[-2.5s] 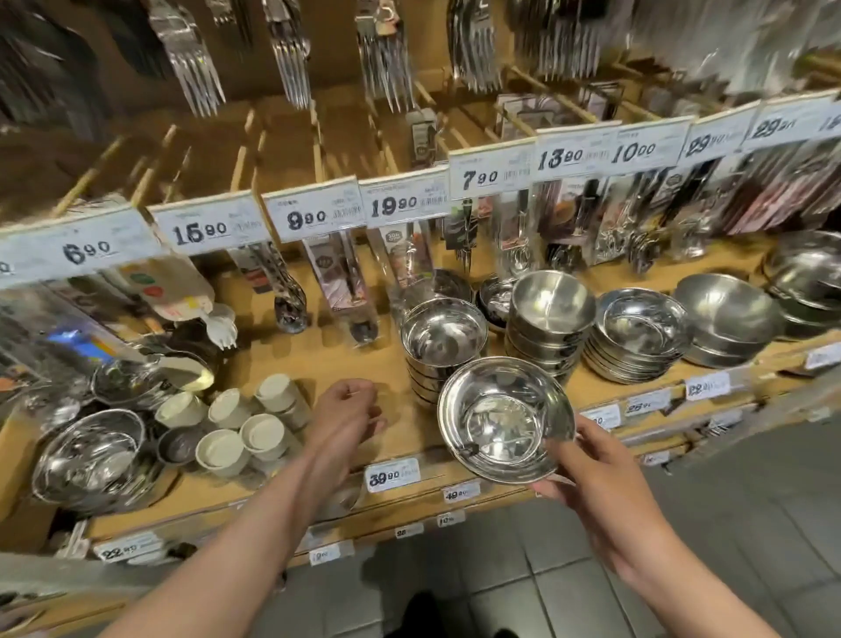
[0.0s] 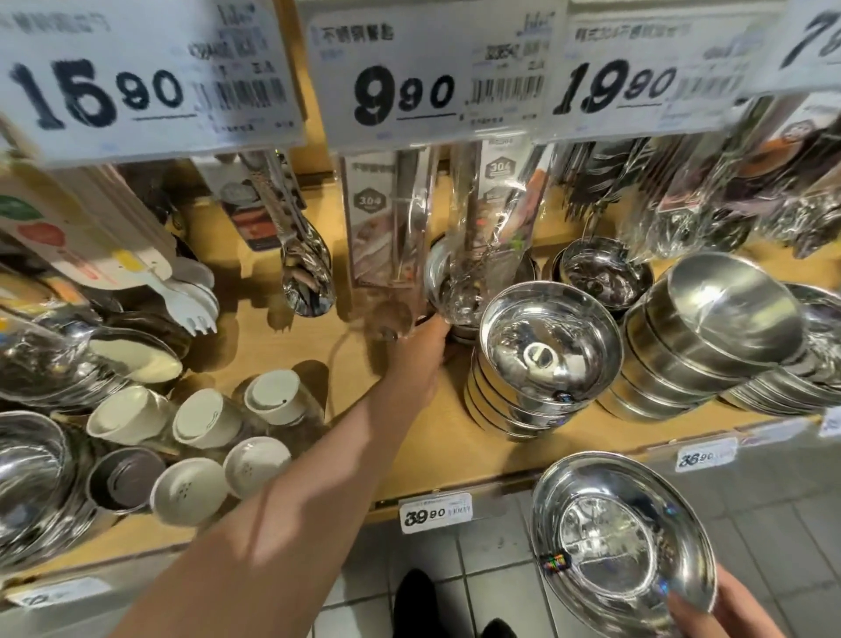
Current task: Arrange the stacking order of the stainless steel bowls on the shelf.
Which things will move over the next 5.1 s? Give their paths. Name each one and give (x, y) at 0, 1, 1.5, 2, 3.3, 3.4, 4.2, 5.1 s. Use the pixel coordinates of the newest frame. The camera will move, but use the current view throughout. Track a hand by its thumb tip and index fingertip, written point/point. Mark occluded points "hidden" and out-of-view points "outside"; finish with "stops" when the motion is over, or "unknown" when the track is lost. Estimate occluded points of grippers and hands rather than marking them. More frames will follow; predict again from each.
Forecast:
shiny wide-rimmed steel bowl: hidden (640, 567) (651, 578) (636, 545) (729, 541) (742, 550) (797, 495) outside
shiny wide-rimmed steel bowl: hidden (407, 365) (425, 452) (428, 479) outside outside outside outside
wide brushed steel bowl: hidden (405, 374) (403, 437) (406, 456) (395, 427) stops

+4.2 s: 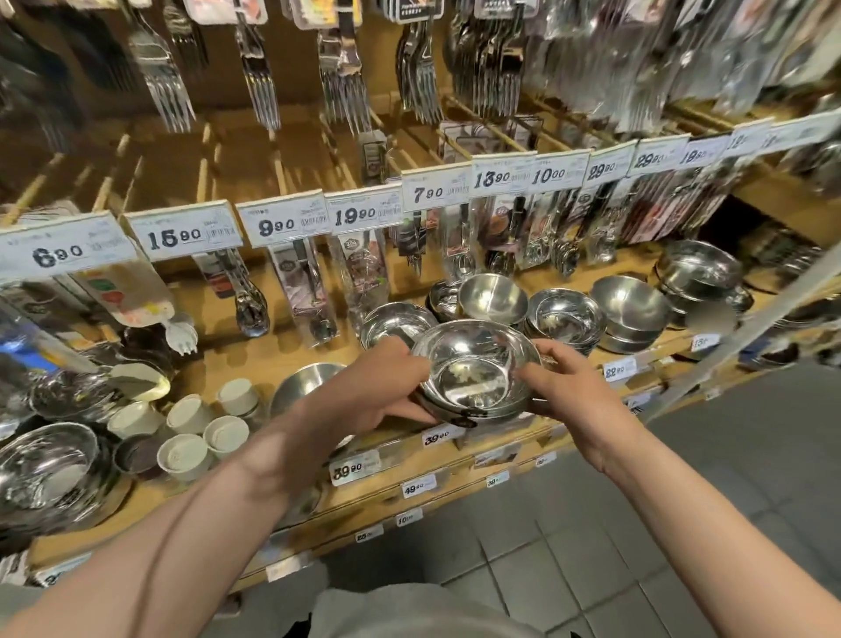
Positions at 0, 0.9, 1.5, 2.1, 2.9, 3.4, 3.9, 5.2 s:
shiny wide-rimmed steel bowl: (474, 364) (687, 422) outside (706, 331) (589, 296) (569, 307) stops
shiny wide-rimmed steel bowl: (472, 387) (680, 443) hidden hidden hidden hidden hidden hidden
left hand: (425, 377)/(428, 376) (638, 410)/(649, 407) (784, 384)/(792, 393) (681, 304)/(685, 309) (563, 308)/(546, 293) (552, 320)/(530, 313) (547, 323)/(527, 316) (523, 360)/(529, 353)
right hand: (509, 372)/(504, 351) (743, 466)/(725, 415) outside (756, 335)/(738, 317) (606, 279)/(598, 273) (595, 293)/(589, 303) (595, 289)/(578, 288) (593, 294)/(583, 291)

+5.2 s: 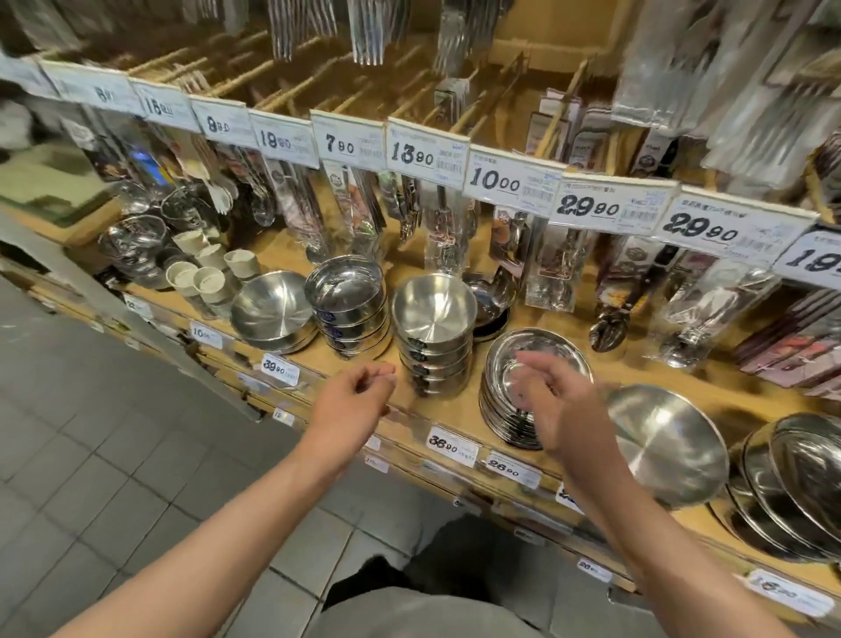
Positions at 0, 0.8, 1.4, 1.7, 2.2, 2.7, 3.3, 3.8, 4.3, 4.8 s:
wide brushed steel bowl: (273, 310) (273, 310) (269, 303) (247, 308) (258, 368) (305, 400) (542, 579) (687, 456) (675, 432) (677, 433)
left hand: (387, 376)/(396, 373) (212, 321)/(214, 325) (240, 319)/(243, 301) (211, 305)/(219, 293) (222, 322)/(239, 320) (256, 373)/(270, 364) (474, 542)/(498, 548) (627, 445)/(641, 424) (641, 440)/(648, 393) (632, 449)/(631, 396)
right hand: (518, 369)/(507, 356) (309, 350)/(302, 341) (305, 342)/(304, 331) (293, 335)/(284, 335) (281, 402)/(289, 384) (314, 446)/(339, 441) outside/(606, 636) (746, 517)/(736, 487) (719, 478)/(711, 471) (722, 482)/(724, 457)

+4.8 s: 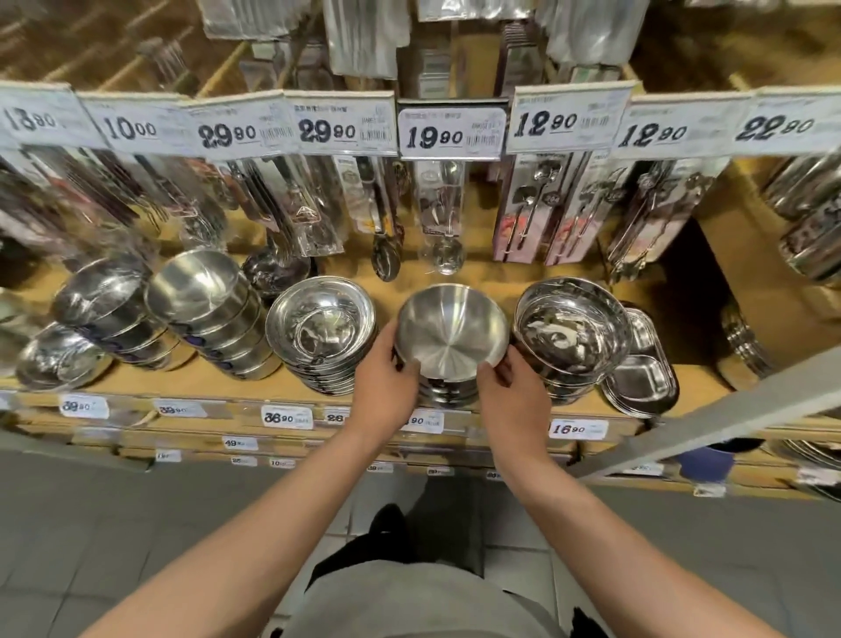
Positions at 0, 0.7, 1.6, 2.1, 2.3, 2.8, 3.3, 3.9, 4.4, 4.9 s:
shiny steel bowl with colorful sticker: (60, 358) (60, 358) (60, 358) (60, 358) (60, 358) (60, 358) (66, 351) (65, 377) (63, 416) (183, 438)
left hand: (413, 358)/(405, 312) (425, 368)/(410, 329) (346, 385)/(342, 369) (115, 436)/(120, 430) (1, 456)/(12, 446) outside (22, 368)/(19, 371) (9, 403)/(7, 393) outside (77, 441)/(97, 423)
right hand: (482, 359)/(480, 338) (482, 365)/(492, 333) (507, 387)/(503, 368) (364, 400)/(352, 404) (232, 405)/(229, 411) (68, 407)/(43, 418) (96, 373)/(87, 365) (85, 394)/(96, 387) (46, 450)/(51, 421) (175, 484)/(209, 450)

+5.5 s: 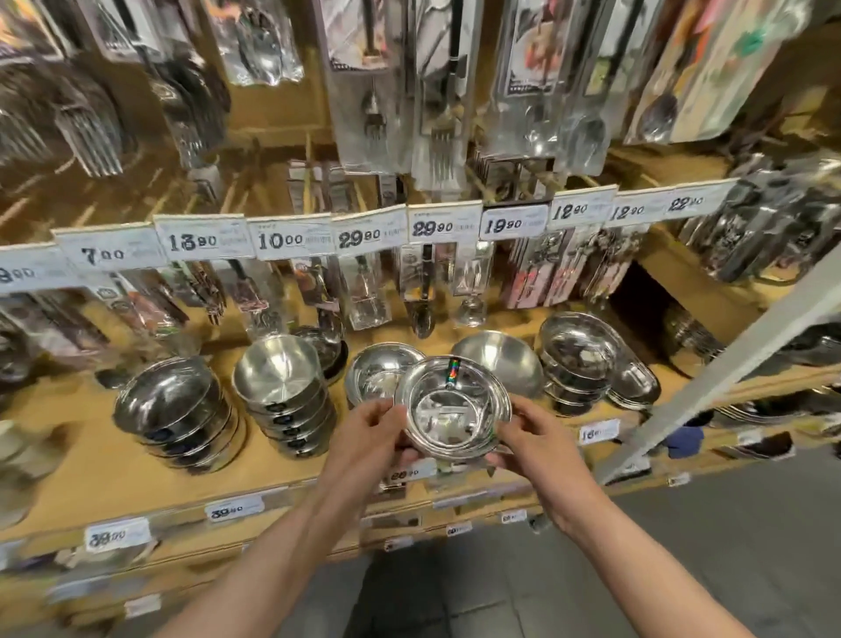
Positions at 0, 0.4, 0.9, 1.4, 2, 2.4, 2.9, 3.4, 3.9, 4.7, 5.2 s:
shiny steel bowl with colorful sticker: (452, 406) (391, 370) (395, 377) (395, 377) (396, 369) (415, 393) (398, 369) (393, 373) (392, 377) stops
left hand: (400, 410)/(410, 417) (345, 382)/(363, 370) (357, 400)/(371, 383) (361, 401)/(369, 388) (384, 397)/(366, 352) (367, 362)/(369, 342) (353, 387)/(357, 386) (359, 379)/(362, 359) (354, 396)/(369, 378) (210, 487)/(211, 482) (113, 477)/(102, 462)
right hand: (491, 423)/(482, 396) (430, 382)/(421, 358) (428, 385)/(419, 370) (432, 380)/(430, 364) (438, 385)/(441, 366) (449, 372)/(432, 360) (438, 368)/(442, 365) (434, 380)/(427, 373) (434, 388)/(441, 395) (356, 439)/(351, 440) (207, 468)/(209, 472)

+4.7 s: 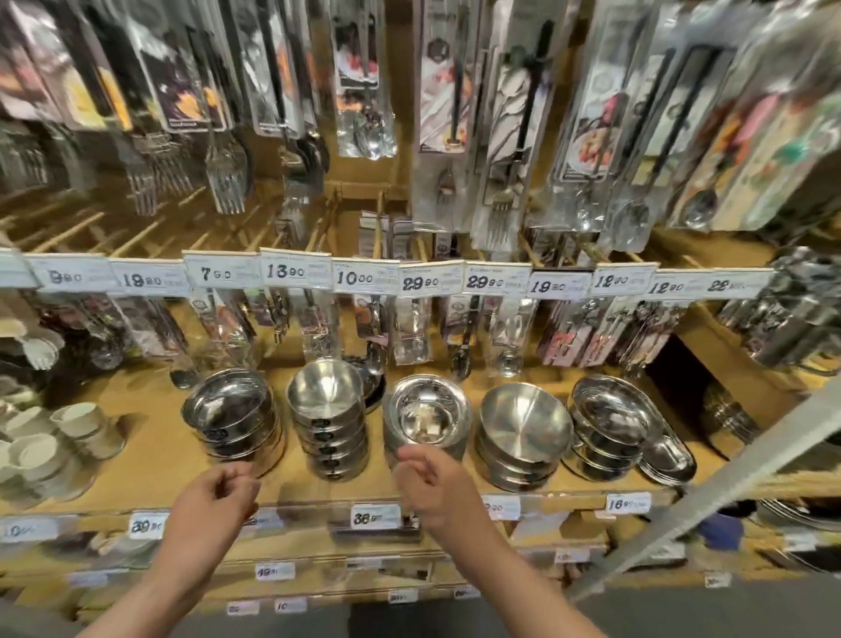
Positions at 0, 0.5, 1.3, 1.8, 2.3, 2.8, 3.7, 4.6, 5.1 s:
stack of polished steel bowls with blue labels: (234, 420) (234, 420) (152, 419) (128, 424) stops
stack of brushed steel bowls: (328, 417) (328, 417) (328, 417) (328, 417) (325, 408) (232, 407) (223, 404) stops
small nested steel bowls: (368, 381) (368, 381) (368, 381) (368, 381) (368, 381) (368, 381) (363, 386) (339, 459) (344, 451)
left hand: (256, 488)/(259, 483) (171, 466)/(165, 451) (138, 478)/(139, 437) (168, 527)/(161, 502) (318, 467)/(316, 434) (237, 474)/(232, 435) (242, 500)/(238, 475) (309, 456)/(299, 453) (313, 458)/(307, 437)
right hand: (395, 462)/(390, 463) (250, 473)/(250, 477) (166, 475)/(192, 433) (261, 521)/(267, 498) (327, 472)/(348, 427) (257, 473)/(272, 428) (354, 409)/(373, 399) (340, 496)/(358, 473) (347, 493)/(351, 455)

